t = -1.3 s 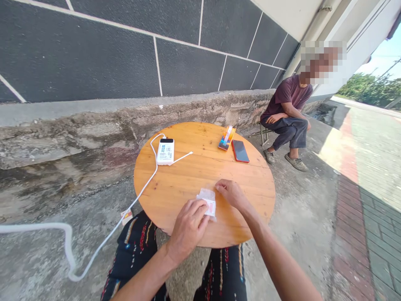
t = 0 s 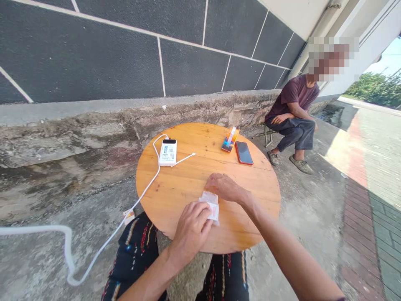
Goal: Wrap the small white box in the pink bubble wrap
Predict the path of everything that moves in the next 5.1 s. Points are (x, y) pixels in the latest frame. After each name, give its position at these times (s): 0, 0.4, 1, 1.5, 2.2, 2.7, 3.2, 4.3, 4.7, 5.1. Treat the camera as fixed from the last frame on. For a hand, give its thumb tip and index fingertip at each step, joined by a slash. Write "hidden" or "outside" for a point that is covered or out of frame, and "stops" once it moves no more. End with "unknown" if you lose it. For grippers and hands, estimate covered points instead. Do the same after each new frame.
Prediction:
small white box: (211, 211) (210, 211) (210, 210) (210, 211) (207, 211) (209, 211) (209, 211) (213, 205) stops
left hand: (209, 218)/(215, 215) (209, 218)/(214, 215) (209, 217)/(215, 215) (210, 217)/(216, 216) (207, 215)/(210, 210) (207, 218)/(209, 214) (208, 219)/(209, 215) (208, 213)/(209, 188) (200, 213)/(198, 190) (190, 228)/(194, 213)
right hand: (213, 189)/(210, 192) (217, 191)/(208, 187) (216, 188)/(209, 183) (215, 198)/(208, 194) (221, 227)/(204, 212) (223, 223)/(225, 194) (217, 220)/(215, 202) (219, 214)/(219, 191) (228, 221)/(235, 199) (235, 228)/(231, 216)

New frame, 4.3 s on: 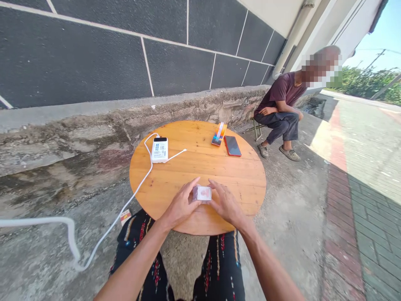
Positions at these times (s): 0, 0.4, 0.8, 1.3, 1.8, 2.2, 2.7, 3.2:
left hand: (199, 200)/(199, 178) (193, 201)/(189, 180) (184, 214)/(186, 200) (143, 288)/(151, 281) (144, 291)/(151, 287) (144, 296)/(150, 292) (143, 297)/(148, 293) (141, 300)/(146, 297)
right hand: (210, 201)/(209, 180) (218, 206)/(223, 186) (225, 212)/(221, 201) (224, 211)/(221, 202) (223, 213)/(220, 203) stops

